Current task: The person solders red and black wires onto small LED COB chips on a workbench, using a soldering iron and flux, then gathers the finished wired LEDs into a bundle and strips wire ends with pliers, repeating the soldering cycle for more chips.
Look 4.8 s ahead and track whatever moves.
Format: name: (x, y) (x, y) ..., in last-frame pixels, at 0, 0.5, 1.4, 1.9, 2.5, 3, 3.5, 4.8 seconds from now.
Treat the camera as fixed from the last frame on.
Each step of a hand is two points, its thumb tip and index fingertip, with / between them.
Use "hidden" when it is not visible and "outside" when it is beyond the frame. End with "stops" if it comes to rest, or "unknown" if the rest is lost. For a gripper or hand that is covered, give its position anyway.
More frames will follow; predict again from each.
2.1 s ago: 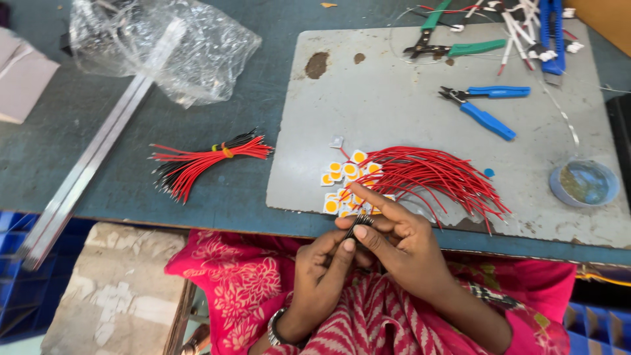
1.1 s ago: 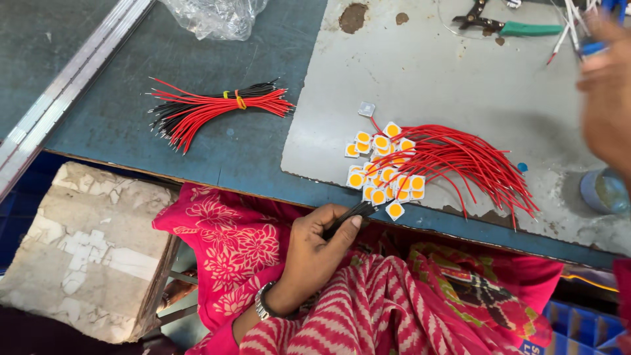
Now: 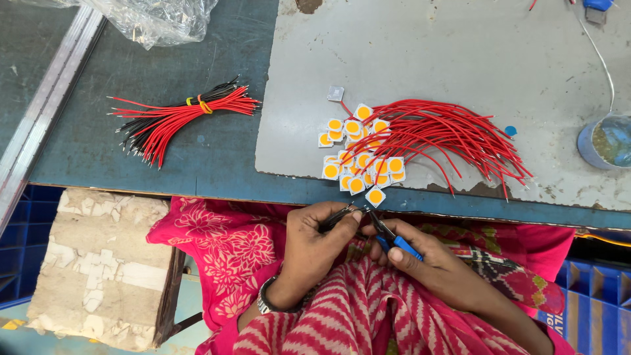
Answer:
bunch of black wires: (335, 218) (334, 220) (330, 222) (330, 223) (328, 222) (319, 231) (324, 219) (332, 229)
blue-handled cutting pliers: (392, 240) (395, 240) (391, 242) (393, 242) (392, 243) (381, 252) (386, 244) (387, 243)
left hand: (354, 215)/(359, 216) (356, 220)/(364, 223) (352, 221)/(361, 219) (352, 221)/(362, 220) (351, 222)/(361, 220) (341, 232)/(348, 231) (336, 225)/(343, 218) (342, 229)/(345, 226)
right hand: (389, 254)/(367, 233) (390, 255)/(371, 235) (384, 257)/(371, 237) (384, 256)/(372, 238) (384, 255)/(372, 242) (372, 264)/(371, 260) (382, 257)/(366, 242) (381, 255)/(368, 240)

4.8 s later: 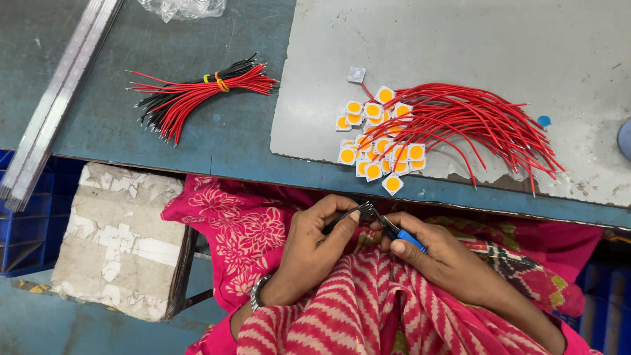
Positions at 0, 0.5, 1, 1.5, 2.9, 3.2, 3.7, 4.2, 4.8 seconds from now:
bunch of black wires: (344, 216) (343, 216) (342, 217) (341, 219) (336, 222) (335, 225) (333, 229) (331, 211) (324, 231)
blue-handled cutting pliers: (399, 234) (399, 234) (399, 235) (399, 235) (392, 231) (391, 231) (389, 233) (383, 228) (380, 233)
left hand: (355, 217)/(357, 214) (355, 216)/(357, 214) (354, 218)/(358, 215) (354, 219)/(357, 216) (347, 221)/(355, 208) (348, 222)/(355, 205) (345, 224)/(351, 207) (325, 218)/(330, 202) (339, 220)/(340, 208)
right hand: (392, 245)/(378, 231) (391, 245)/(378, 232) (391, 246)/(380, 232) (389, 247)/(378, 233) (383, 242)/(370, 225) (382, 243)/(372, 224) (378, 243)/(373, 233) (372, 237)/(364, 228) (371, 245)/(360, 227)

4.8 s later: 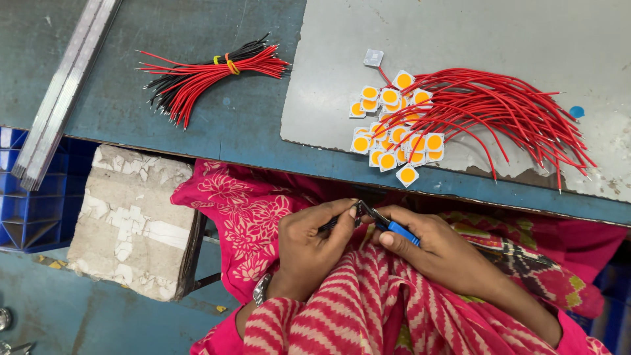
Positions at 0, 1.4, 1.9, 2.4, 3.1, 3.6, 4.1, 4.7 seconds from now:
bunch of black wires: (333, 221) (333, 221) (333, 222) (334, 220) (336, 220) (335, 220) (335, 220) (319, 221)
blue-handled cutting pliers: (390, 226) (390, 230) (390, 230) (389, 229) (392, 227) (389, 227) (388, 227) (376, 228)
left hand: (349, 211)/(351, 199) (344, 216)/(351, 213) (344, 217)/(352, 215) (345, 214)/(353, 211) (346, 211)/(355, 207) (346, 213)/(354, 206) (345, 212)/(353, 209) (321, 213)/(333, 211)
right hand: (380, 237)/(369, 219) (381, 242)/(373, 228) (382, 243)/(367, 224) (380, 242)/(371, 214) (386, 239)/(368, 217) (382, 240)/(373, 211) (379, 238)/(371, 214) (368, 235)/(357, 227)

